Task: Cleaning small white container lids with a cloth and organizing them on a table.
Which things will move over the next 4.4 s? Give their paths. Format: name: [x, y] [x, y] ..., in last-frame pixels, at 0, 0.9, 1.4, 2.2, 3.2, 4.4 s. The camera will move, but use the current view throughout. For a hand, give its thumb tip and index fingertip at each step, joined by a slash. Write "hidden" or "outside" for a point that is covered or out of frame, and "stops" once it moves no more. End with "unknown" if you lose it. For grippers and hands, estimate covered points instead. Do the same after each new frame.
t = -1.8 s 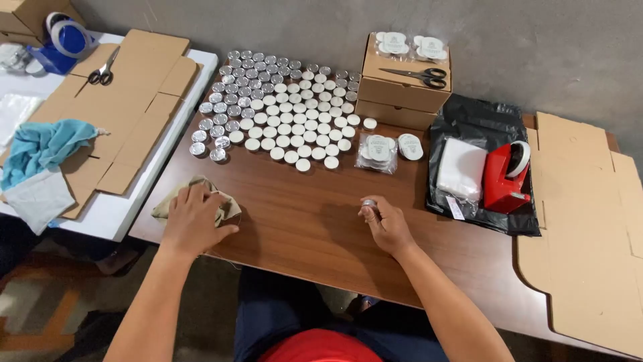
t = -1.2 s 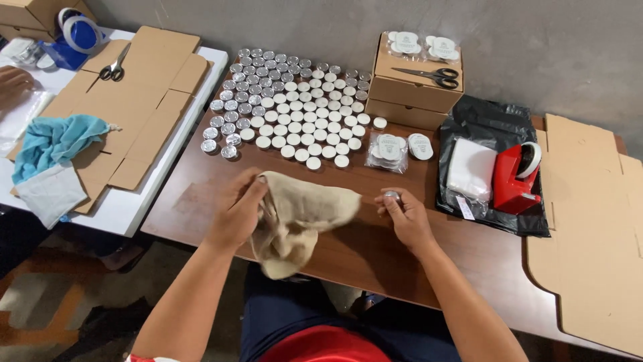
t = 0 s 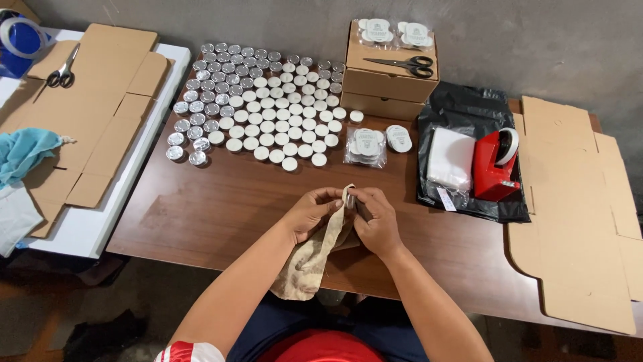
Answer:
left hand: [342, 200]/[344, 194] [350, 204]/[350, 200] [345, 203]/[345, 202] [341, 193]/[336, 206] [342, 196]/[331, 209] [341, 194]/[337, 203]
right hand: [348, 208]/[350, 192] [348, 211]/[348, 196] [350, 218]/[344, 198] [341, 216]/[347, 199] stops

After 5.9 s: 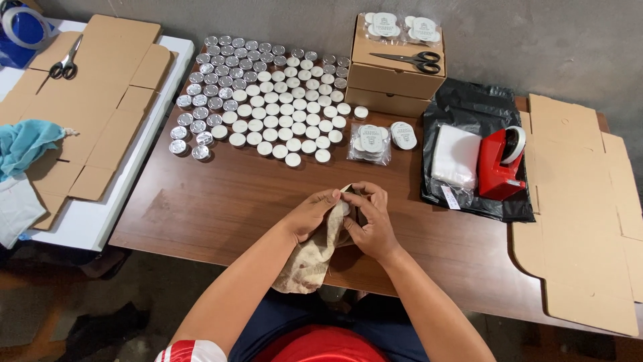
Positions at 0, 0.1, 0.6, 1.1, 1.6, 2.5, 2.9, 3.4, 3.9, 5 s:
small round white-topped metal lid: [348, 208] hidden hidden hidden [345, 205] [349, 198] [353, 198] [345, 203] [349, 199] [355, 193]
left hand: [339, 187]/[349, 204] [341, 187]/[345, 201] [342, 186]/[337, 197] [349, 192]/[347, 199] [338, 187]/[344, 194] stops
right hand: [342, 216]/[344, 196] [341, 216]/[342, 197] [338, 219]/[344, 194] [339, 222]/[344, 202] [341, 217]/[347, 198] [361, 194]/[356, 185] [349, 205]/[350, 187] [343, 212]/[339, 197] [346, 209]/[345, 189] [353, 199]/[355, 183]

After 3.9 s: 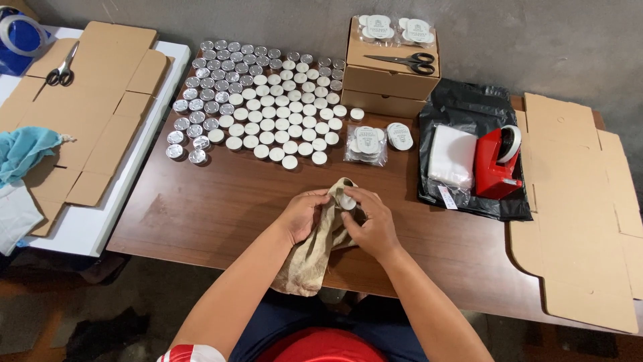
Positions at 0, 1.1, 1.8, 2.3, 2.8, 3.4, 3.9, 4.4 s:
right hand: [344, 212]/[344, 192] [351, 202]/[353, 186] [344, 208]/[349, 193] [353, 203]/[362, 190] [351, 205]/[359, 194] [344, 209]/[352, 198] [344, 209]/[350, 196] [347, 206]/[354, 189]

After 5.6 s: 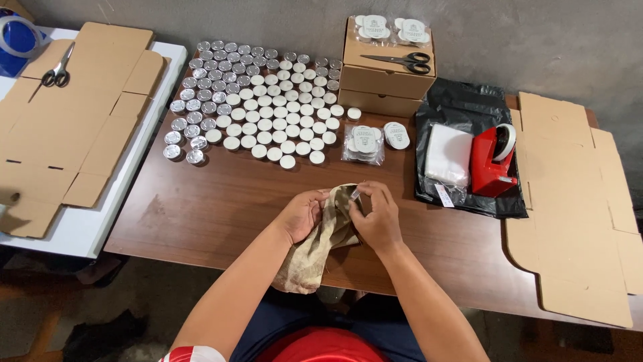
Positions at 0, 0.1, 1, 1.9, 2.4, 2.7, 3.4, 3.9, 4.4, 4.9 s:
small round white-topped metal lid: [356, 194] [352, 199] [349, 204] [350, 198] [354, 197] [349, 204] [352, 200] [354, 201] [349, 207] [345, 208]
left hand: [325, 195]/[335, 190] [324, 196]/[336, 189] [316, 193]/[337, 179] [321, 198]/[342, 183] [318, 196]/[343, 186] [311, 193]/[341, 183] [315, 195]/[343, 185] [311, 191]/[341, 183] stops
right hand: [353, 203]/[359, 189] [349, 206]/[350, 192] [349, 212]/[344, 202] [342, 204]/[349, 191] [346, 199]/[351, 188] [343, 210]/[344, 198] [346, 208]/[349, 196] [350, 209]/[351, 196] [347, 215]/[344, 204] [339, 217]/[338, 205]

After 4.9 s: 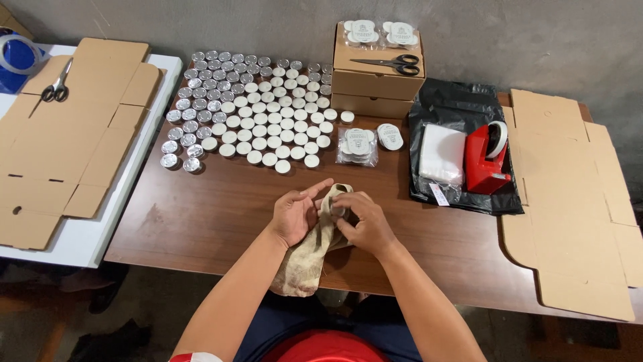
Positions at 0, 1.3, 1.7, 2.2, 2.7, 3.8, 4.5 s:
small round white-topped metal lid: [339, 210] [345, 202] [346, 200] [341, 208] [349, 200] [389, 188] [387, 197]
left hand: [303, 195]/[332, 181] [305, 197]/[332, 185] [305, 196]/[332, 184] [303, 195]/[330, 181] [302, 193]/[331, 184] [323, 209]/[332, 187] [327, 210]/[334, 193]
right hand: [333, 219]/[332, 207] [339, 206]/[338, 195] [342, 206]/[343, 192] [339, 215]/[335, 201] [346, 204]/[346, 193] [388, 187]/[395, 175] [319, 179]/[325, 166]

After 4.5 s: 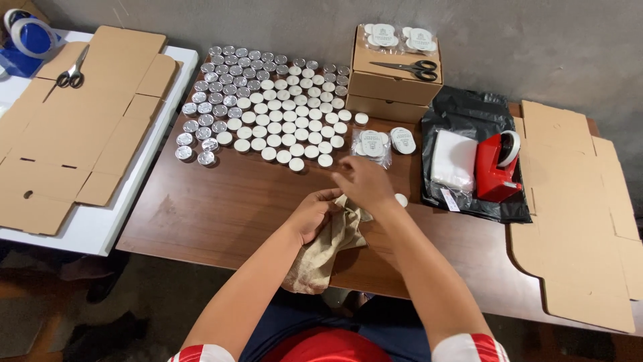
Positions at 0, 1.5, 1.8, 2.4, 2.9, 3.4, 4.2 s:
small round white-topped metal lid: [325, 160] [351, 206] [350, 205] [357, 197] [358, 196] [350, 204] [358, 194]
left hand: [340, 210]/[347, 193] [332, 199]/[339, 192] [333, 199]/[341, 190] [329, 195]/[339, 191] [320, 182]/[350, 194] [317, 184]/[350, 192] [320, 191]/[348, 193]
right hand: [334, 178]/[340, 166] [347, 213]/[349, 196] [346, 212]/[348, 196] [354, 203]/[357, 188] [356, 202]/[359, 188] [350, 213]/[348, 196] [359, 202]/[360, 187]

